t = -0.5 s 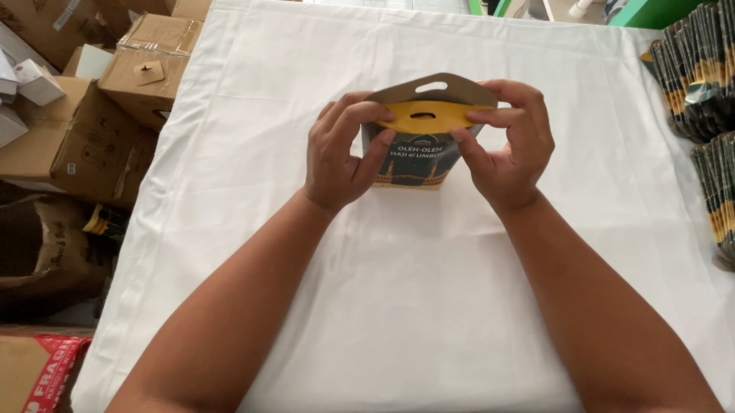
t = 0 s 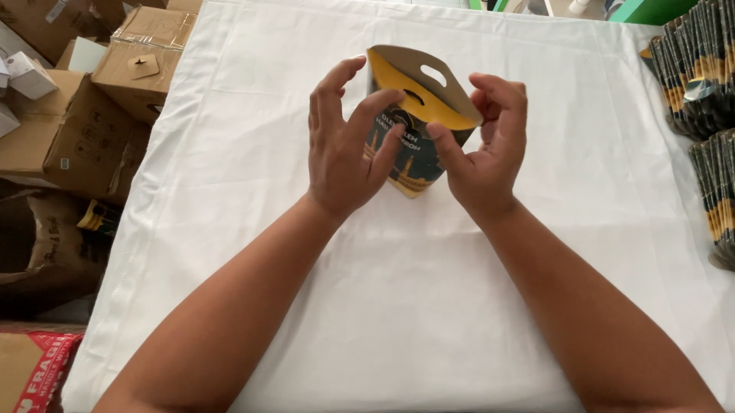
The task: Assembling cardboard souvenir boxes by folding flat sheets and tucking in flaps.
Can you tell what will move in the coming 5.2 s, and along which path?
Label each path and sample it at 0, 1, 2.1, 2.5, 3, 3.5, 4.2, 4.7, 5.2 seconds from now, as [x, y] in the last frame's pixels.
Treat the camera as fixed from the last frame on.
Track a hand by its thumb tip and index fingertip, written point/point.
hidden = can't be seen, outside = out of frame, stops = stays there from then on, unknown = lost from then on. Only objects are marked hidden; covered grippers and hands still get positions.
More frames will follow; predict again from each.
dark green and yellow souvenir box: [416, 124] [412, 145] [412, 135] [394, 134] [399, 128] [400, 125] [402, 132] [412, 128] [403, 110]
left hand: [395, 121]/[393, 94] [395, 119]/[386, 98] [388, 119]/[390, 112] [378, 104]/[365, 97] [388, 108]/[387, 99] [394, 116]/[385, 99] [392, 125]/[389, 99] [385, 135]/[394, 97] [380, 113]/[364, 74]
right hand: [436, 121]/[474, 80] [459, 105]/[444, 105] [463, 111]/[427, 106] [414, 134]/[413, 106] [434, 115]/[427, 96] [429, 100]/[425, 94] [425, 85]/[425, 73] outside [455, 104]/[461, 73]

